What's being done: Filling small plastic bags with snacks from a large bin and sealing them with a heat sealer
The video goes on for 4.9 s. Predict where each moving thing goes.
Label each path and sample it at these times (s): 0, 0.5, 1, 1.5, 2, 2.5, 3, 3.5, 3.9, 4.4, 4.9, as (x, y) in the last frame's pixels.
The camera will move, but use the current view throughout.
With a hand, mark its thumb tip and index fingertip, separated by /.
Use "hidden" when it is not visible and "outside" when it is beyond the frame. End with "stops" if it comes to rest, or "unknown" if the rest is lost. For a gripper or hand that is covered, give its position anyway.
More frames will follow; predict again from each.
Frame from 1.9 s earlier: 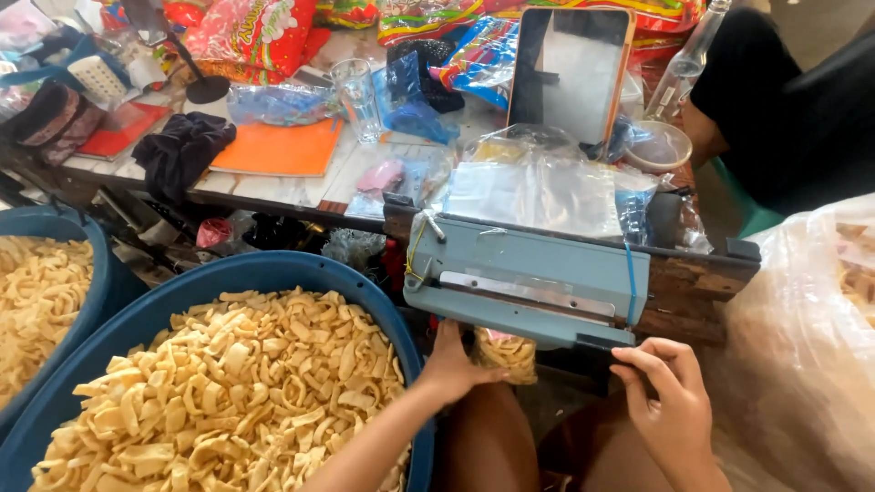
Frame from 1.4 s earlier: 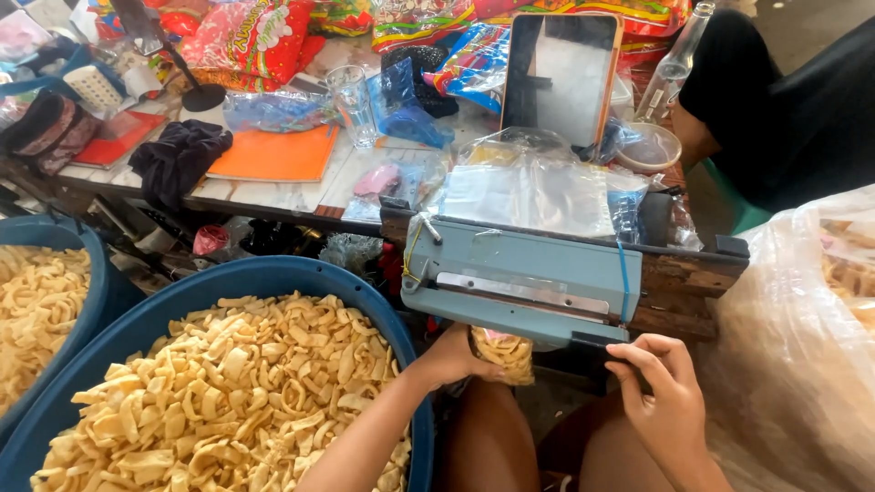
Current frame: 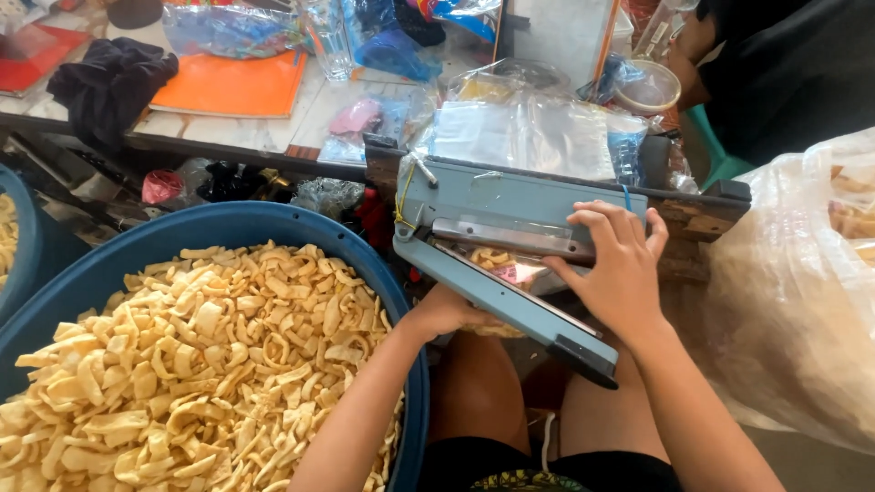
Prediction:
small clear plastic bag: hidden hidden (493, 115) (431, 54) (198, 367) outside outside outside (192, 487) outside outside
handful of yellow snack strips: hidden hidden hidden hidden hidden hidden hidden (189, 443) outside hidden hidden
left hand: (512, 324)/(492, 267) (516, 320)/(497, 263) (500, 334)/(481, 281) (386, 295)/(356, 238) (103, 412)/(60, 421) outside outside outside outside/(189, 471) outside outside
right hand: (552, 265)/(574, 224) (506, 254)/(500, 205) (496, 143)/(505, 100) (480, 62)/(452, 43) (216, 372)/(129, 292) (180, 295)/(201, 257) (297, 426)/(210, 390) outside/(137, 437) outside/(140, 479) outside/(273, 395) (248, 483)/(204, 442)

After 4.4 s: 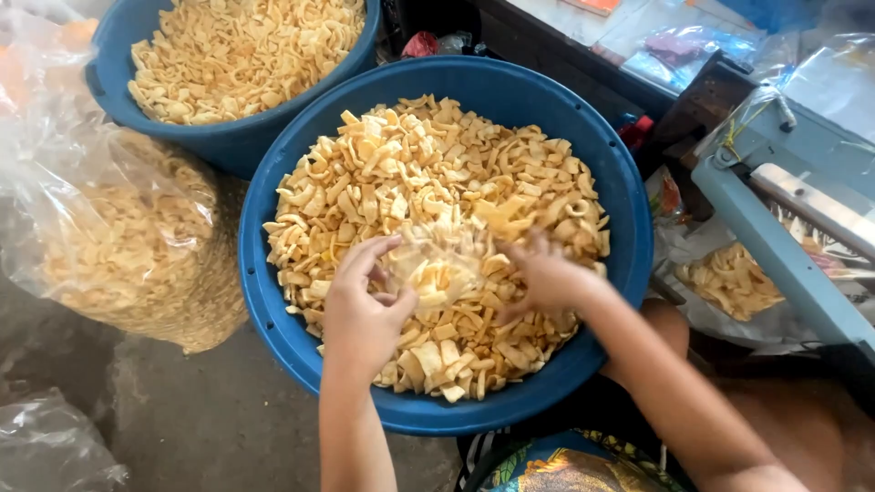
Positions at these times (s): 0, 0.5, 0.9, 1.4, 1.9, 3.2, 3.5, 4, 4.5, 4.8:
small clear plastic bag: (435, 271) (434, 299) (444, 296) (446, 286) (435, 295) (341, 227) (391, 234) (453, 254) (451, 242) (440, 260)
handful of yellow snack strips: hidden (515, 260) (458, 237) (446, 276) hidden hidden hidden hidden hidden hidden
handful of yellow snack strips: hidden hidden hidden hidden hidden hidden (475, 292) (505, 128) (459, 208) hidden
left hand: (409, 295)/(400, 244) (423, 310)/(422, 257) (453, 283)/(439, 275) (443, 302)/(427, 245) (419, 312)/(425, 254) (315, 236)/(309, 151) (369, 252)/(369, 178) (471, 223)/(459, 167) (444, 227)/(438, 168) (431, 204)/(390, 152)
right hand: (497, 336)/(490, 244) (491, 284)/(478, 234) (422, 269)/(438, 197) (488, 246)/(481, 243) (530, 375)/(503, 314) (437, 396)/(398, 304) (518, 319)/(459, 309) (478, 171)/(483, 90) (481, 184)/(451, 171) (445, 226)/(448, 229)

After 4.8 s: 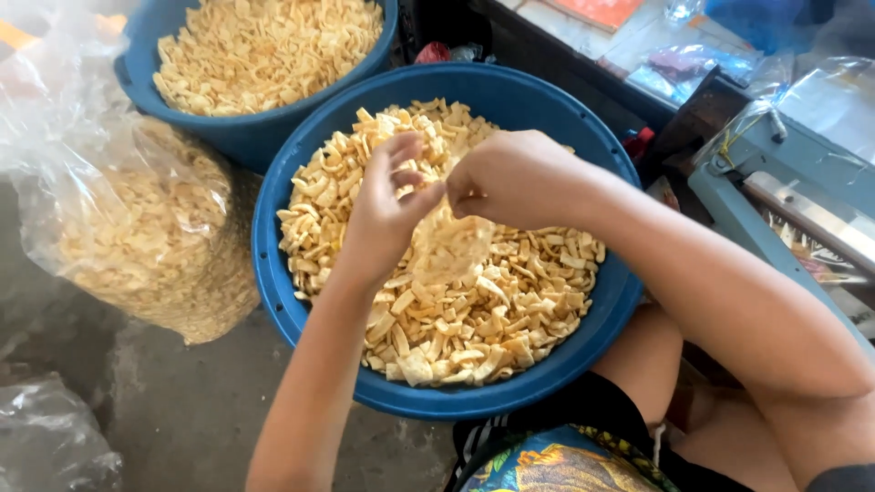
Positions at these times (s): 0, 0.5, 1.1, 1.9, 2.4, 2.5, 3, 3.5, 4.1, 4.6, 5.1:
small clear plastic bag: (451, 239) (521, 182) (547, 233) (523, 305) (442, 285) (446, 287) (484, 290) (491, 278) (465, 279) (432, 279) (484, 305)
handful of yellow snack strips: hidden hidden hidden hidden hidden hidden (578, 245) (501, 252) hidden hidden hidden
left hand: (448, 181)/(410, 135) (535, 291)/(527, 241) (544, 307)/(518, 236) (541, 344)/(516, 264) (474, 339)/(428, 255) (475, 338)/(434, 257) (491, 350)/(466, 272) (499, 326)/(475, 256) (484, 318)/(458, 249) (448, 316)/(417, 244) (498, 347)/(486, 268)
right hand: (458, 206)/(460, 212) (485, 76)/(509, 85) (505, 146)/(548, 150) (506, 296)/(552, 323) (514, 353)/(511, 279) (518, 348)/(495, 294) (562, 268)/(546, 254) (510, 286)/(480, 253) (528, 217)/(510, 210) (521, 342)/(517, 331) (511, 289)/(506, 297)

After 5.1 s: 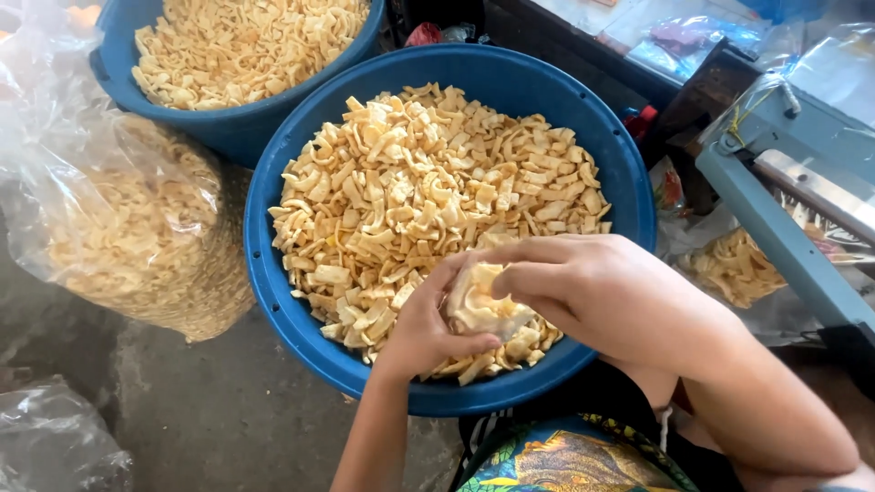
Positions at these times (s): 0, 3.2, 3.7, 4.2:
filled snack packet with pink label: (738, 267) hidden outside hidden
small clear plastic bag: (485, 301) hidden hidden (663, 239)

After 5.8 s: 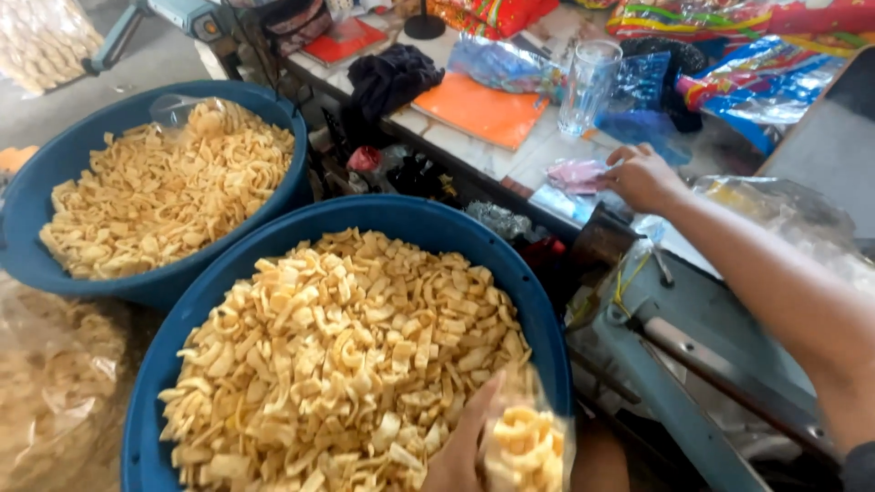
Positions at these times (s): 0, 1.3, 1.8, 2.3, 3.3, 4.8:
small clear plastic bag: (526, 440) outside outside (547, 488) (572, 469) outside
small pink paper label: (585, 175) outside outside outside (560, 484) outside
left hand: (541, 487)/(497, 378) outside/(531, 387) outside/(535, 380) outside/(530, 396) outside/(536, 380) outside/(566, 463)
right hand: (599, 183)/(599, 180) outside/(577, 483) outside (619, 290)/(607, 296) outside/(566, 450) outside/(687, 473)

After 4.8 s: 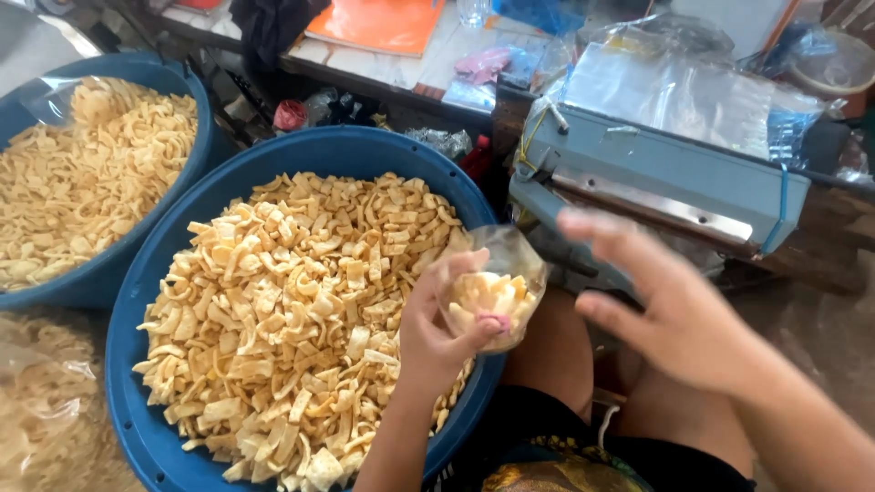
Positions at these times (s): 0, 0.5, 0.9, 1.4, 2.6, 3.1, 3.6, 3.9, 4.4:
blue heat sealer arm: (595, 260) (595, 260) (595, 260) (595, 260) (595, 260) (595, 260) (595, 260) (595, 260) (621, 262)
small clear plastic bag: (492, 294) (484, 295) (493, 298) (504, 302) (868, 277) (721, 273) (617, 228) (616, 229) (616, 235)
small pink paper label: (494, 324) (488, 336) (490, 335) (496, 331) (856, 280) (721, 287) (608, 240) (604, 240) (604, 248)
left hand: (505, 324)/(475, 263) (487, 326)/(470, 259) (493, 309)/(478, 273) (505, 299)/(476, 297) (849, 197)/(835, 183) (686, 213)/(663, 208) (580, 177)/(571, 172) (575, 176)/(576, 153) (601, 167)/(660, 198)
right hand: (576, 304)/(556, 230) (517, 373)/(514, 266) (533, 310)/(528, 235) (547, 258)/(533, 257) outside (792, 222)/(790, 230) (681, 201)/(695, 210) (674, 207)/(696, 213) (653, 336)/(678, 310)

